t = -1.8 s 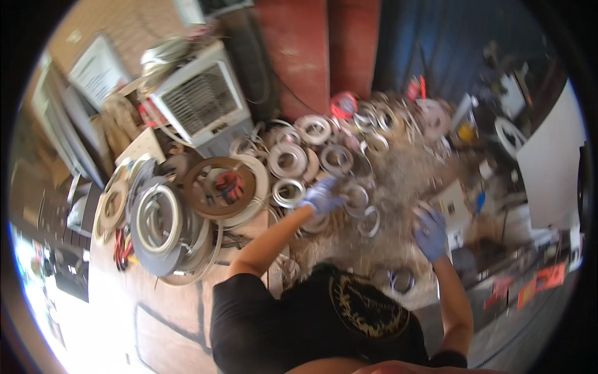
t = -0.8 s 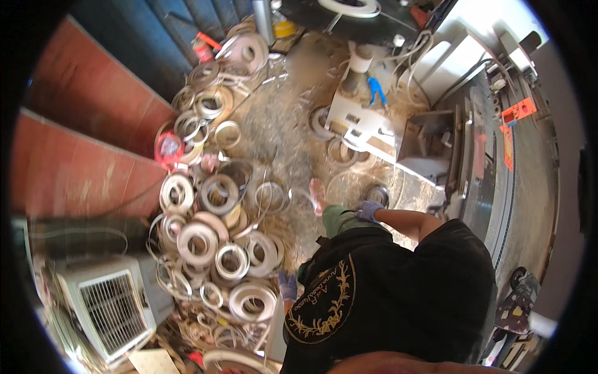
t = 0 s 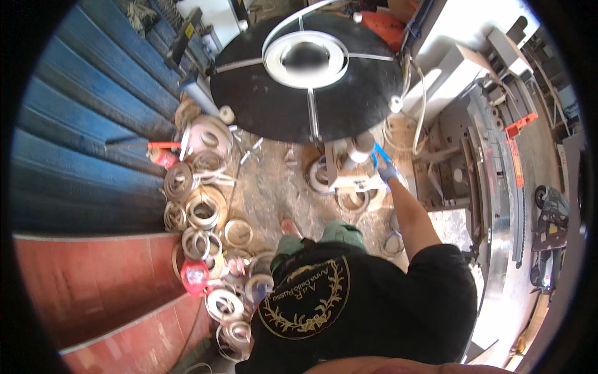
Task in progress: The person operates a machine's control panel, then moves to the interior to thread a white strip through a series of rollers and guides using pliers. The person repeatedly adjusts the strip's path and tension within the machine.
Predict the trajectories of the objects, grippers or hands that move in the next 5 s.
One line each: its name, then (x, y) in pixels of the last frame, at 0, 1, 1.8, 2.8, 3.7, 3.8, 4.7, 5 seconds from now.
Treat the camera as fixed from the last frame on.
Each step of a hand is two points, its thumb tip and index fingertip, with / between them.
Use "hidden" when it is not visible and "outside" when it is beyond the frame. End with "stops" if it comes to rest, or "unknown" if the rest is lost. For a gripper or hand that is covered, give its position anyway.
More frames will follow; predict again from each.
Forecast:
blue air blow gun: (379, 153) (377, 171) (287, 199) hidden hidden hidden (317, 11) outside
left hand: (269, 299)/(262, 294) (243, 228)/(242, 225) (209, 149)/(208, 143) (220, 92)/(223, 87) (250, 61)/(253, 60) (246, 59)/(250, 59) (288, 8)/(291, 7) outside
right hand: (374, 168)/(384, 159) (375, 177)/(379, 172) (277, 197)/(282, 203) (259, 156)/(262, 162) (255, 114)/(253, 119) (256, 105)/(255, 110) (313, 20)/(317, 26) outside

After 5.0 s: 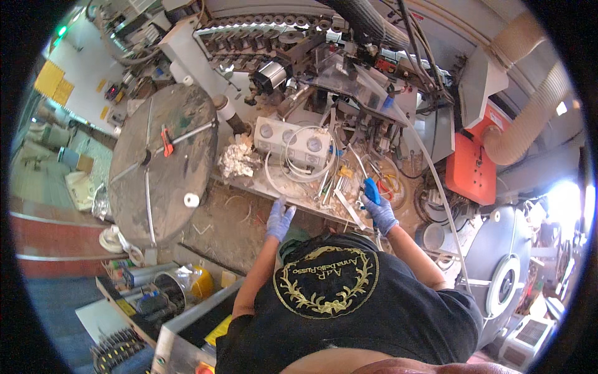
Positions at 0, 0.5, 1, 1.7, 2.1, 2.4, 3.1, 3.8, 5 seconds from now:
blue air blow gun: (372, 191) (222, 79) (346, 85) (353, 64) (355, 65) (357, 66) (362, 71) (363, 77) (342, 160)
left hand: (292, 209)/(284, 196) (259, 116)/(262, 107) (285, 84)/(282, 65) (291, 83)/(290, 66) (292, 83)/(290, 66) (293, 83)/(291, 65) (292, 83)/(290, 66) stops
right hand: (364, 197)/(364, 196) (221, 98)/(229, 98) (349, 94)/(351, 103) (351, 72)/(366, 81) (352, 72)/(368, 80) (355, 74)/(369, 82) (355, 82)/(370, 87) (359, 89)/(371, 92) (347, 192)/(354, 196)

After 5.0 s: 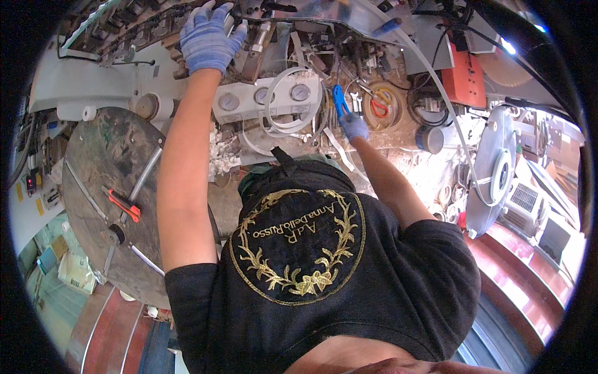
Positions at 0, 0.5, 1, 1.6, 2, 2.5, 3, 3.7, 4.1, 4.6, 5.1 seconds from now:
short white strip: (338, 150) (327, 136) (324, 134) (309, 66) outside hidden hidden outside outside outside outside
left hand: (243, 22)/(233, 0) (235, 26)/(223, 4) (236, 25)/(223, 2) (288, 36)/(283, 8) (284, 9)/outside (259, 39)/(253, 17) (264, 41)/(257, 20) stops
right hand: (342, 121)/(347, 121) (331, 147)/(336, 141) (326, 147)/(334, 142) (334, 83)/(331, 80) (322, 29)/(321, 15) outside outside outside outside outside outside

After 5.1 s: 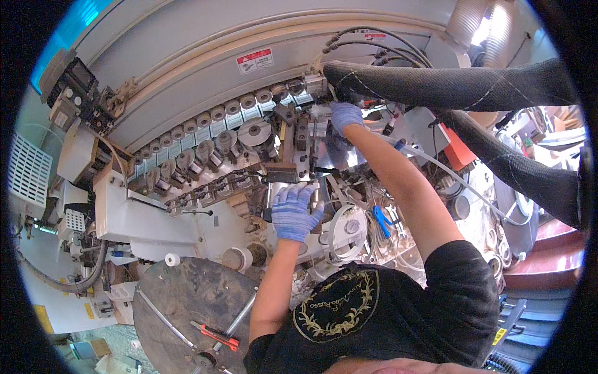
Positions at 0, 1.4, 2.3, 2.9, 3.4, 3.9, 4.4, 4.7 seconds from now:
short white strip: (333, 94) (388, 197) (329, 196) (327, 201) stops
scissors with red and yellow handles: (408, 205) (408, 205) (408, 205) (408, 205) (408, 205) (402, 200) (408, 219) (417, 225)
left hand: (322, 203)/(311, 187) (317, 198)/(307, 184) (333, 203)/(332, 202) (329, 201)/(328, 202) (331, 203)/(327, 203) (328, 209)/(324, 209) (328, 207)/(325, 208) (331, 207)/(329, 206)
right hand: (338, 113)/(334, 110) (393, 204)/(390, 199) (356, 206)/(356, 199) (383, 240)/(382, 236) (395, 213)/(395, 208) (402, 207)/(400, 196) (404, 221)/(398, 209) (415, 234)/(406, 220)

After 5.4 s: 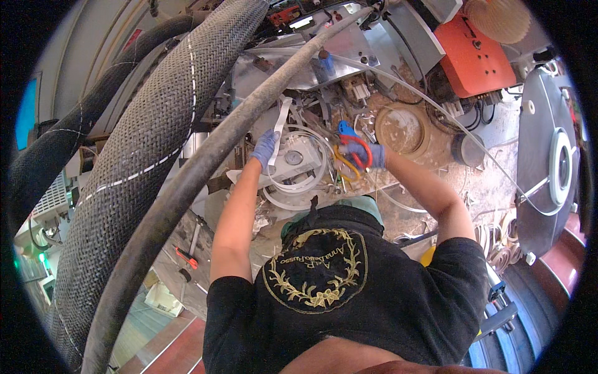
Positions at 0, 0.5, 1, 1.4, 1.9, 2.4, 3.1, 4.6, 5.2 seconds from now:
short white strip: (279, 129) (269, 141) (270, 144) (272, 146) (278, 125) (251, 112) (230, 20) (245, 21) (240, 22)
scissors with red and yellow handles: (343, 147) (303, 120) (307, 114) (335, 140) (354, 151) (353, 170) stops
left hand: (278, 133)/(279, 132) (270, 131)/(271, 132) (270, 126)/(272, 129) (274, 127)/(275, 125) (279, 128)/(283, 127) (260, 122)/(262, 109) (209, 142)/(197, 132) (207, 147)/(200, 137) (208, 147)/(199, 138)
right hand: (342, 159)/(335, 157) (299, 118)/(298, 121) (299, 119)/(303, 119) (334, 143)/(335, 127) (341, 157)/(345, 147) (267, 128)/(275, 118) (253, 33)/(255, 33) (255, 36)/(254, 30) (257, 37)/(253, 33)

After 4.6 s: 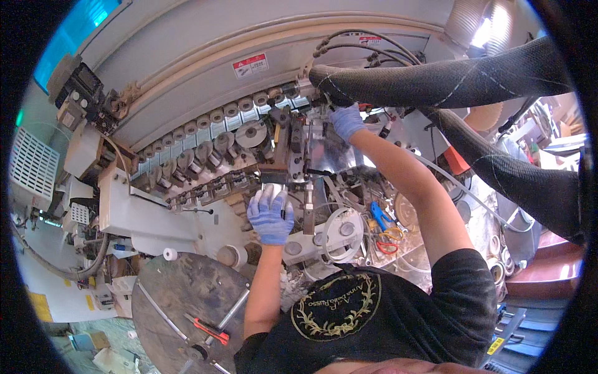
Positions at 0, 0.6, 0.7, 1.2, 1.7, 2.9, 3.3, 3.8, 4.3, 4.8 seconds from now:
short white strip: (330, 103) (329, 102) (331, 102) (329, 97) (329, 98) (343, 209) (335, 207) (333, 197) (318, 199) hidden
scissors with red and yellow handles: (384, 240) (384, 240) (384, 240) (384, 240) (384, 240) (386, 236) (379, 233) (385, 227) (364, 200) (356, 197)
left hand: (289, 204)/(284, 192) (290, 204)/(283, 193) (290, 204)/(283, 192) (290, 203)/(284, 191) (290, 203)/(284, 192) (344, 211)/(346, 211) (334, 211)/(335, 211) (333, 198)/(333, 202) (315, 202)/(313, 203) (315, 193)/(316, 194)
right hand: (336, 118)/(332, 113) (341, 120)/(334, 115) (339, 120)/(331, 115) (330, 118)/(327, 115) (332, 119)/(328, 114) (382, 243)/(382, 238) (380, 239)/(377, 228) (380, 234)/(374, 221) (357, 199)/(355, 210) (353, 201)/(350, 204)

